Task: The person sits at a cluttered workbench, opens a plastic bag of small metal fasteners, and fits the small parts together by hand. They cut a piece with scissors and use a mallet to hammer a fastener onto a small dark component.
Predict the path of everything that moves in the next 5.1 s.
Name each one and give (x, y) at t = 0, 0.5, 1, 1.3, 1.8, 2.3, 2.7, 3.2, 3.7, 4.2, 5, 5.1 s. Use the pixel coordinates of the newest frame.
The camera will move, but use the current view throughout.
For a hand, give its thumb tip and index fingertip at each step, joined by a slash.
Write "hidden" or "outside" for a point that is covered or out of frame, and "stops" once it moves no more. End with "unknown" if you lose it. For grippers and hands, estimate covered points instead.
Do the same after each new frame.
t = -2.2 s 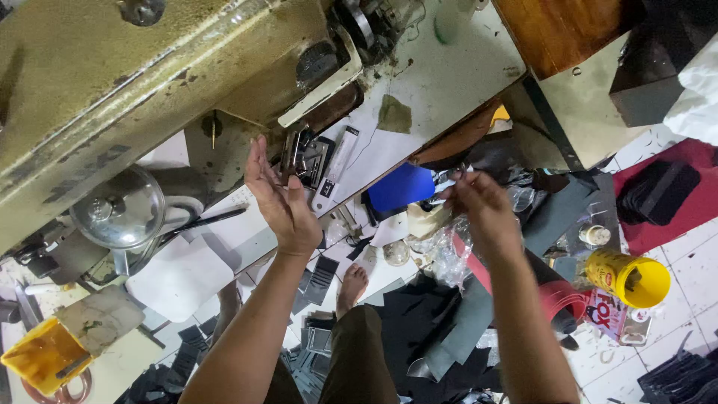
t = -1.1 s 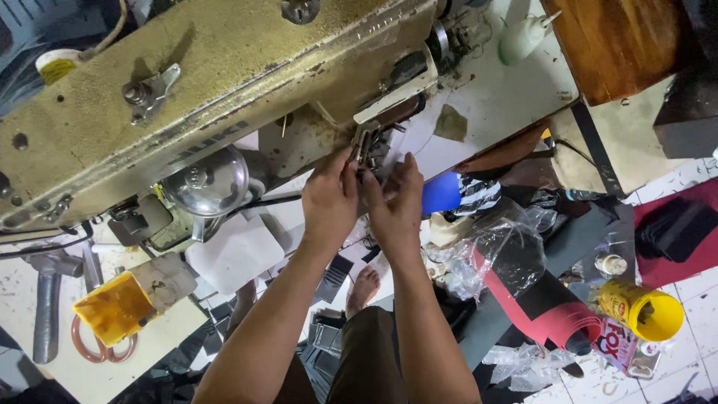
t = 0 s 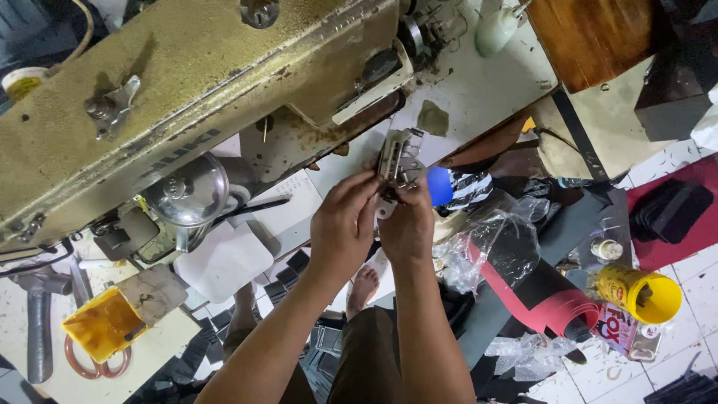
bunch of metal sewing attachments: (399, 163) (436, 174) (493, 164) (480, 149) (481, 148) hidden hidden hidden hidden hidden hidden hidden
thin metal punch with flat head: hidden (348, 187) (343, 175) (332, 174) (338, 198) (330, 238) (324, 270) (316, 310) (62, 304) outside outside outside
left hand: (373, 196)/(381, 179) (358, 191)/(349, 183) (341, 179)/(334, 181) (330, 182)/(324, 184) (348, 210)/(358, 219) (351, 270)/(357, 279) (365, 273)/(370, 278) (314, 312)/(330, 305) (63, 306)/(100, 275) outside outside outside
right hand: (399, 185)/(399, 160) (448, 189)/(436, 152) (508, 165)/(492, 155) (494, 127)/(478, 131) (498, 125)/(480, 127) (503, 185)/(500, 173) (538, 213)/(541, 199) (557, 255)/(557, 249) (508, 299)/(492, 311) outside outside outside

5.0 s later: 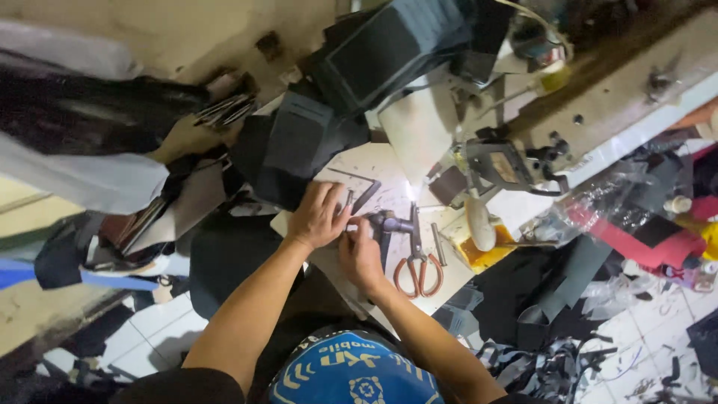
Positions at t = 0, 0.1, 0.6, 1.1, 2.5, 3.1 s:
thin metal punch with flat head: (347, 202) (349, 197) (385, 178) (450, 141) stops
left hand: (349, 207)/(344, 184) (349, 206)/(345, 185) (350, 207)/(353, 184) (353, 199)/(360, 166) (358, 220)/(385, 209) (352, 222)/(384, 215)
right hand: (343, 238)/(349, 222) (339, 235)/(346, 225) (336, 235)/(343, 231) (349, 215)/(353, 208) (356, 248)/(370, 245) (360, 251)/(368, 248)

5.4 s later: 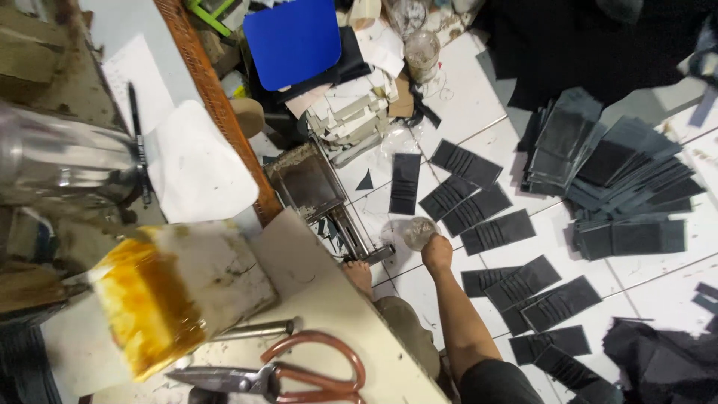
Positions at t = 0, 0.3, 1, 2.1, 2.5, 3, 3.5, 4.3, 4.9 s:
clear plastic jar: (412, 235) (433, 255) outside outside outside outside outside outside outside
white square plastic lid: (200, 163) (200, 163) (200, 163) (200, 163) (143, 112) outside outside outside outside
right hand: (432, 247)/(431, 245) (448, 270)/(451, 256) outside (111, 206)/(144, 180) (204, 119)/(206, 115) outside outside outside unknown

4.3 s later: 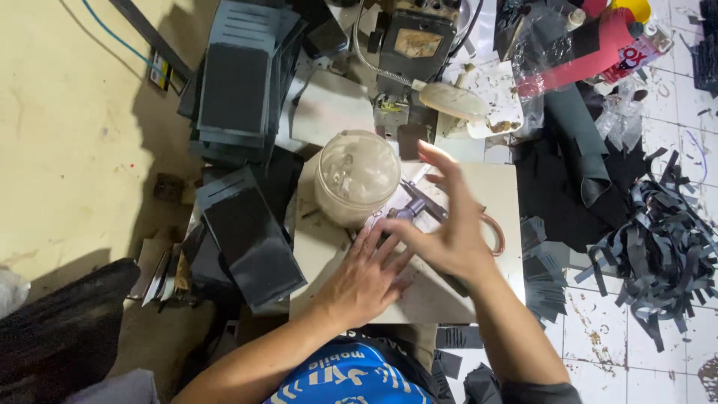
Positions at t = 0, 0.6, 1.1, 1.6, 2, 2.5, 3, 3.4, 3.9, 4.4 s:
clear plastic jar: (357, 177) (476, 161) (422, 167) (349, 168) (357, 159) (351, 109) (346, 109) (346, 109) (346, 109) (357, 124)
clear bag full of silver fasteners: hidden hidden hidden (346, 170) (380, 146) (427, 153) (400, 175) (398, 179) (406, 173) (413, 152)
left hand: (408, 282)/(415, 240) (404, 270)/(406, 238) (359, 232)/(335, 210) (371, 215)/(319, 134) (371, 195)/(344, 134) (371, 160)/(314, 85) (384, 195)/(381, 182) (380, 196)/(372, 173) (367, 184)/(366, 155) (366, 167)/(348, 145)
right hand: (380, 231)/(422, 147) (447, 197)/(544, 125) (396, 211)/(471, 143) (338, 210)/(352, 152) (399, 128)/(401, 115) (464, 141)/(461, 127) (436, 175)/(442, 160) (436, 176)/(457, 164) (433, 185)/(451, 166) (428, 166)/(446, 130)

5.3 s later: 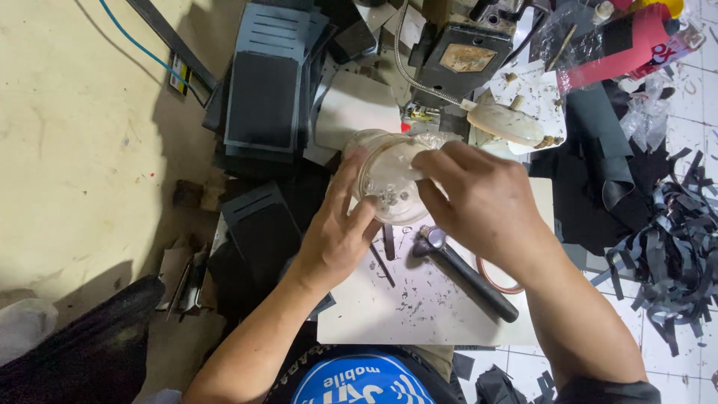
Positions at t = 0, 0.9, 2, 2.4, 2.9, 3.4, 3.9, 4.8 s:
clear plastic jar: (390, 178) (369, 97) (353, 95) stops
small clear bag of metal fasteners: hidden (438, 204) (382, 186) (380, 193) (371, 196) (366, 180) (360, 174) (360, 174)
whitish plastic bag of snap caps: (395, 185) (455, 183) (429, 184) (430, 183) (426, 189) (433, 189) (436, 185) (436, 191)
left hand: (388, 203)/(375, 201) (373, 142)/(345, 125) (359, 190)/(358, 181) (367, 197)/(357, 187) (351, 191)/(359, 173) (335, 177)/(337, 154) (417, 213)/(406, 184) (418, 210)/(408, 187)
right hand: (424, 174)/(424, 171) (468, 198)/(477, 185) (447, 174)/(451, 181) (408, 212)/(416, 197) (415, 194)/(417, 189) (439, 201)/(447, 181) (466, 169)/(460, 171) (465, 177)/(461, 186)

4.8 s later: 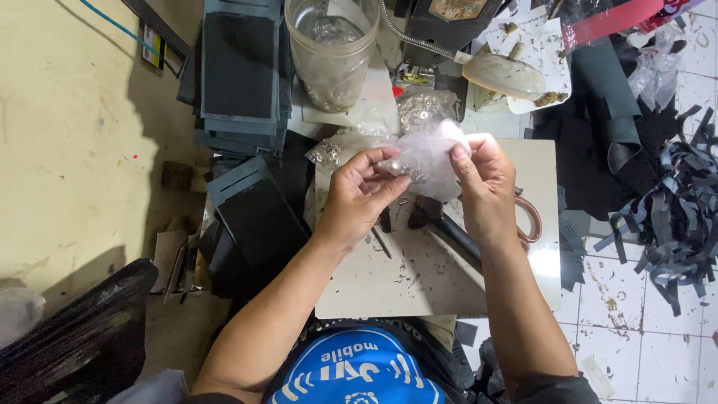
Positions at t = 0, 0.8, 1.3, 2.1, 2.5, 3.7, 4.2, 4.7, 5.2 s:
whitish plastic bag of snap caps: (426, 160) (392, 171) (388, 163) (407, 158) (416, 158) (414, 157) (393, 146) stops
left hand: (408, 181)/(398, 157) (380, 185)/(379, 178) (373, 188)/(375, 184) (359, 169)/(350, 169) (353, 164)/(347, 157) (353, 160)/(350, 151) (368, 202)/(357, 188) (391, 204)/(376, 202) (397, 197)/(384, 197)
right hand: (457, 144)/(453, 155) (411, 184)/(402, 172) (388, 186)/(377, 177) (360, 177)/(372, 185) (369, 168)/(370, 167) (375, 154)/(378, 151) (392, 159)/(385, 155) (376, 157)/(367, 158) (380, 156)/(374, 156)

